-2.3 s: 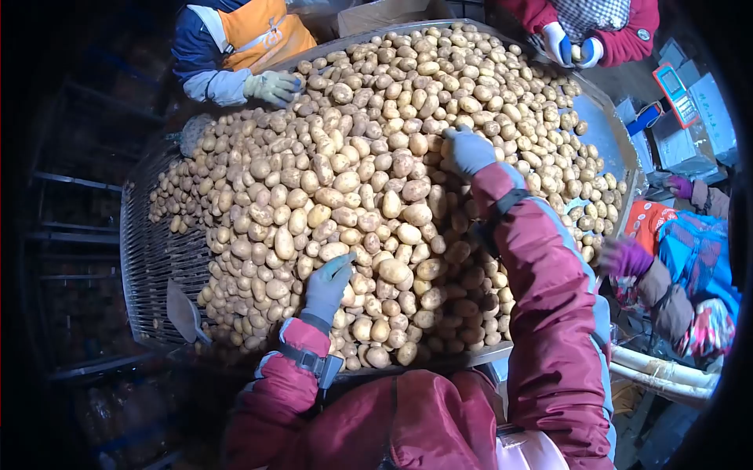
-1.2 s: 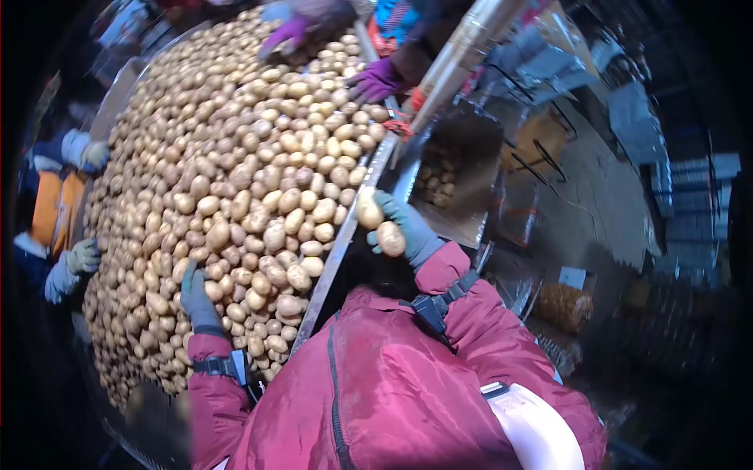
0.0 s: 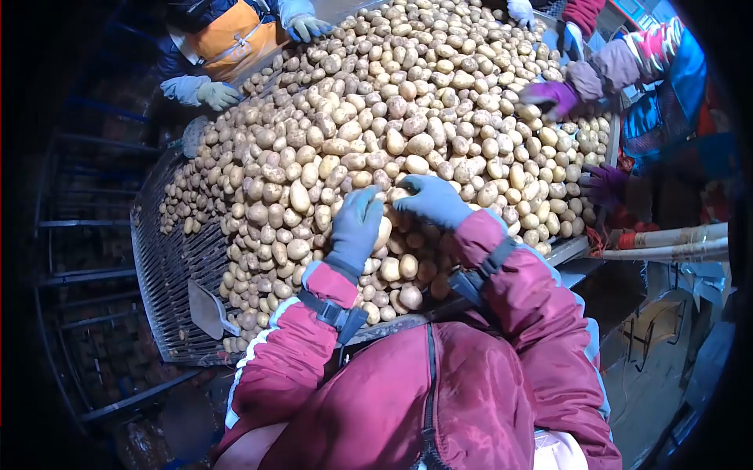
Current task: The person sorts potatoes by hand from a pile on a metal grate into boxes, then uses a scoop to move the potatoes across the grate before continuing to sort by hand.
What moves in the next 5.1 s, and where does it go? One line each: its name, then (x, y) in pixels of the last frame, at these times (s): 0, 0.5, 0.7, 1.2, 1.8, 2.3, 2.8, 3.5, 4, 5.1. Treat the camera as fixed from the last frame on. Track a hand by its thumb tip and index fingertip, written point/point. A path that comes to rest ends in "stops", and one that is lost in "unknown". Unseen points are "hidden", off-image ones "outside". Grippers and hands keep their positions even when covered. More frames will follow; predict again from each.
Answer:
small oval yellow potato: (399, 196) (509, 210) (492, 228) (583, 309) hidden hidden hidden hidden hidden hidden
round pale potato: hidden (452, 144) (474, 203) hidden hidden hidden hidden hidden hidden hidden
handful of oblong brownish potatoes: hidden hidden hidden hidden (402, 266) hidden hidden (446, 192) (468, 228) hidden
small yellow potato: hidden hidden hidden hidden hidden hidden hidden (363, 127) (416, 163) hidden
left hand: (379, 206)/(377, 193) (465, 150)/(454, 139) (466, 197)/(467, 189) (354, 228)/(348, 210) (313, 203)/(298, 184) (364, 248)/(359, 239) (330, 178)/(329, 163) (368, 137)/(357, 122) (422, 178)/(412, 160) (370, 240)/(351, 211)
right hand: (401, 211)/(400, 187) (500, 187)/(488, 187) (483, 198)/(471, 197) (597, 298)/(595, 285) (392, 250)/(385, 248) (334, 153)/(335, 138) (368, 162)/(364, 157) (443, 170)/(436, 185) (453, 206)/(448, 191) (392, 300)/(382, 272)

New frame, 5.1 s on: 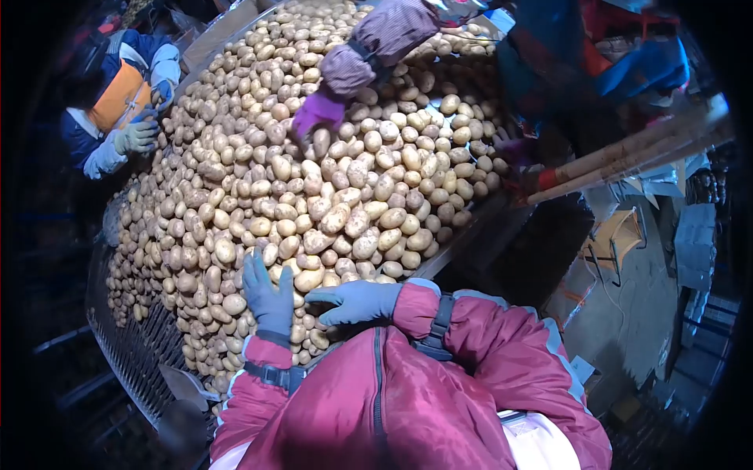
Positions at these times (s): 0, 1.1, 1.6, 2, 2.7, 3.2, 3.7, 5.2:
oval pale potato: hidden hidden hidden (466, 150) (417, 206) (378, 209) hidden hidden
left hand: (287, 272)/(260, 252) (291, 205)/(275, 188) (292, 233)/(277, 214) (293, 230)/(279, 213) (300, 227)/(282, 209) (340, 195)/(309, 170) (238, 154)/(225, 142) (288, 197)/(254, 183)
right hand: (324, 324)/(308, 299) (468, 150)/(471, 139) (462, 137)/(466, 130) (475, 129)/(453, 136) (421, 186)/(406, 196) (375, 189)/(372, 191) (427, 111)/(422, 108) (368, 207)/(359, 213)

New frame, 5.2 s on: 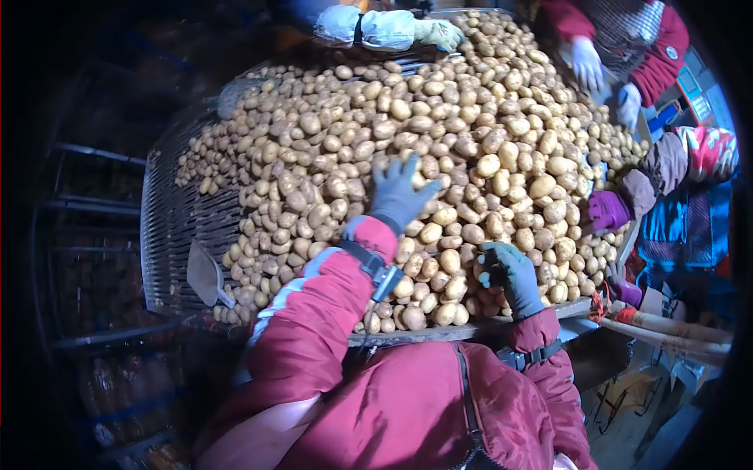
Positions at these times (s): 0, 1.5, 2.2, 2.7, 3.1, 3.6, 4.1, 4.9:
oval pale potato: hidden hidden (402, 264) (395, 301) (390, 323) (555, 381) hidden hidden
yellow potato: hidden hidden (317, 255) (325, 255) (373, 300) (559, 354) hidden hidden
left hand: (434, 192)/(409, 158) (413, 301)/(410, 268) (327, 295)/(331, 278) (327, 269)/(322, 246) (382, 318)/(380, 284) (316, 222)/(311, 206) (369, 238)/(357, 213) (325, 252)/(319, 240)
right hand: (499, 250)/(487, 249) (406, 279)/(405, 278) (398, 240)/(389, 245) (381, 289)/(375, 281) (382, 292)/(380, 283) (570, 352)/(566, 345) (478, 264)/(490, 253) (403, 259)/(393, 256)

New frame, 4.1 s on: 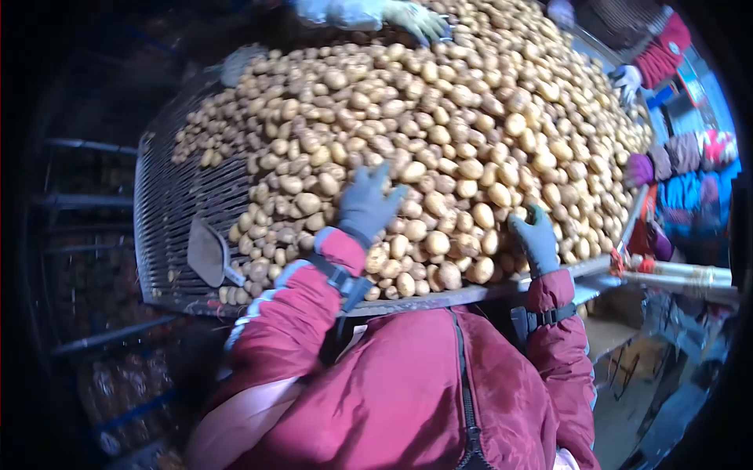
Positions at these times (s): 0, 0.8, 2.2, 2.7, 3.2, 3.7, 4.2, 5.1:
left hand: (399, 195)/(385, 171) (352, 212)/(344, 199) (269, 218)/(249, 206) (264, 156)/(269, 158) (380, 143)/(369, 123) (284, 140)/(273, 127) (304, 172)/(300, 163) (355, 154)/(350, 148)
right hand: (513, 217)/(521, 207) (449, 207)/(435, 205) (443, 214)/(437, 217) (442, 224)/(440, 220) (446, 210)/(439, 215) (446, 220)/(439, 216) (446, 218)/(438, 219) (444, 233)/(442, 223)

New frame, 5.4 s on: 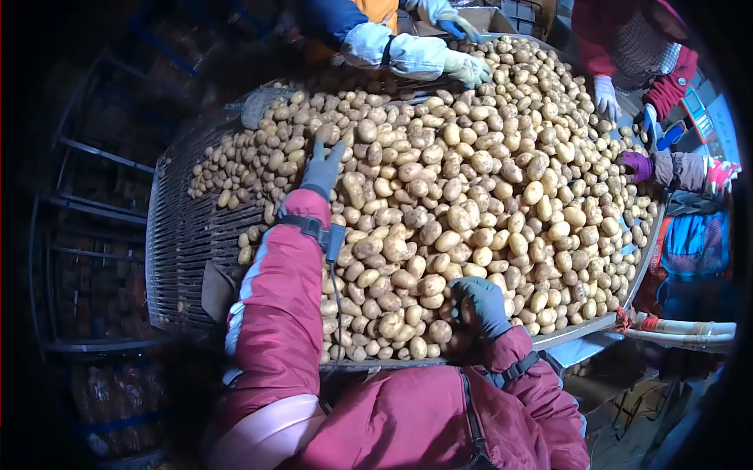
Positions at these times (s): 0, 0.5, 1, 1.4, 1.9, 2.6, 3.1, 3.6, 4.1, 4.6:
left hand: (343, 144)/(321, 139) (500, 192)/(496, 162) (439, 116)/(430, 108) (462, 169)/(455, 150) (403, 238)/(399, 213) unknown
right hand: (457, 295)/(454, 290) (455, 309)/(458, 297) (457, 295)/(450, 297) (457, 292)/(450, 295) (498, 288)/(492, 276) (574, 278)/(573, 266) (572, 220)/(580, 198) (530, 240)/(535, 225) (553, 241)/(555, 226) (523, 273)/(520, 260)

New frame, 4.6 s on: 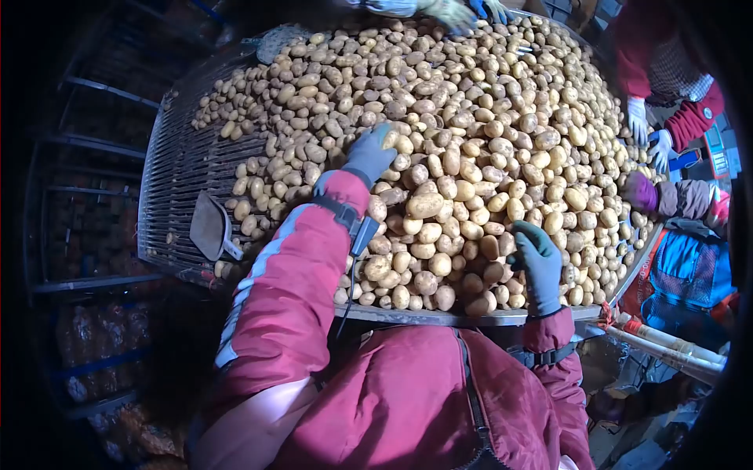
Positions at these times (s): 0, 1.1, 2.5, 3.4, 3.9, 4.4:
handful of long yellow potatoes: hidden (379, 271) (383, 268) (469, 317) (525, 386) (524, 456)
left hand: (392, 148)/(386, 125) (304, 235)/(304, 215) (370, 248)/(380, 232) (473, 325)/(492, 305) (509, 388)/(529, 381) (503, 317)/(523, 307)
right hand: (519, 236)/(518, 224) (375, 258)/(370, 261) (381, 243)/(377, 230) (482, 298)/(470, 285) (529, 390)/(528, 368) (535, 463)/(535, 450)

